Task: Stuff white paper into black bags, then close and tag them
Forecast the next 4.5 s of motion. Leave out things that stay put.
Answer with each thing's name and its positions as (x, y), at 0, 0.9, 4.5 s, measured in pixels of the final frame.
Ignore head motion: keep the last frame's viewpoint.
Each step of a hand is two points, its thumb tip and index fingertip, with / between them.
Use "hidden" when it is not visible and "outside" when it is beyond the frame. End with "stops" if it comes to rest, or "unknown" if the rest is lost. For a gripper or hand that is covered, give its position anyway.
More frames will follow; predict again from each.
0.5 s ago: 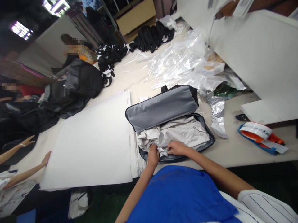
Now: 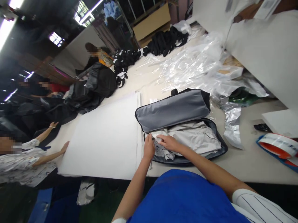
black duffel bag with grey lining: (179, 128) (179, 128) (170, 155)
left hand: (152, 141)/(152, 133) (159, 147)/(155, 137) (148, 144)/(147, 135)
right hand: (160, 143)/(157, 138) (165, 148)/(160, 137) (228, 151)/(221, 148)

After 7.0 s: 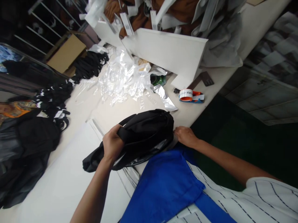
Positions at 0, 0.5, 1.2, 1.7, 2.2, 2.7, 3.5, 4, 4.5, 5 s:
black duffel bag with grey lining: (135, 139) (135, 142) (137, 142) (141, 133) (137, 135) (143, 132) (141, 146) (135, 148) (132, 152) (135, 157)
left hand: (121, 136)/(124, 132) (130, 140)/(132, 139) (137, 144)/(138, 142) (144, 128)/(143, 125) (136, 160)/(138, 152) (126, 152)/(124, 150) (130, 168)/(132, 164) (121, 163)/(125, 162) (125, 169)/(126, 163) (131, 168)/(133, 165)
right hand: (175, 133)/(176, 136) (174, 131)/(172, 133) (170, 136)/(168, 137) (141, 156)/(142, 154) (135, 162)/(136, 162) (137, 155)/(121, 145) (152, 151)/(138, 155) (153, 152)/(143, 155) (143, 160)/(126, 161) (124, 188)/(123, 182)

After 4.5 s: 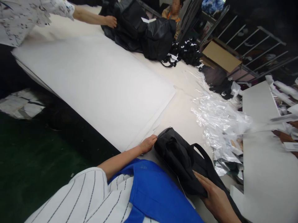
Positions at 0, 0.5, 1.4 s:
black duffel bag with grey lining: (193, 168) (196, 177) (190, 180)
left hand: (153, 141)/(158, 142) (154, 148)/(157, 150) (167, 137)/(166, 139)
right hand: (199, 192)/(191, 169) (161, 163)/(166, 161) (167, 182)/(163, 186)

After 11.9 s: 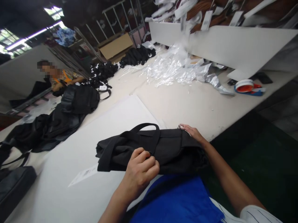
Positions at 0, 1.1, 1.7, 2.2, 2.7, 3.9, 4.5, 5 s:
black duffel bag with hang tag: (151, 151) (134, 157) (164, 147) (170, 141) (194, 113) (193, 113) (206, 97) (204, 102)
left hand: (155, 165)/(159, 168) (141, 163)/(140, 158) (149, 149)/(144, 149) (154, 136)/(155, 137) (198, 89)/(196, 89) (235, 112)/(231, 109) (233, 77)/(220, 76) (227, 86)/(227, 79)

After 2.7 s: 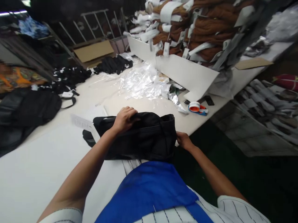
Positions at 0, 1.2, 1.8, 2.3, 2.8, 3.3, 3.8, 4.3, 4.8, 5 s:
black duffel bag with hang tag: (137, 136) (131, 139) (140, 125) (151, 124) (154, 129) (152, 117) (153, 119) (160, 116) (162, 113) (157, 110)
left hand: (137, 116)/(136, 115) (163, 141)/(159, 138) (165, 108)/(157, 105) (156, 117)/(157, 110) (129, 159)/(124, 144) (125, 132)/(121, 133) (121, 132)/(118, 134) (129, 123)/(124, 125) (130, 127)/(127, 130) (126, 125)/(123, 128)
right hand: (174, 136)/(171, 136) (169, 134)/(171, 138) (170, 143)/(167, 148) (170, 130)/(167, 128) (168, 131)/(166, 129) (152, 139)/(152, 140) (157, 144)/(157, 148) (139, 155)/(141, 159) (140, 155)/(140, 160) (137, 155)/(139, 161)

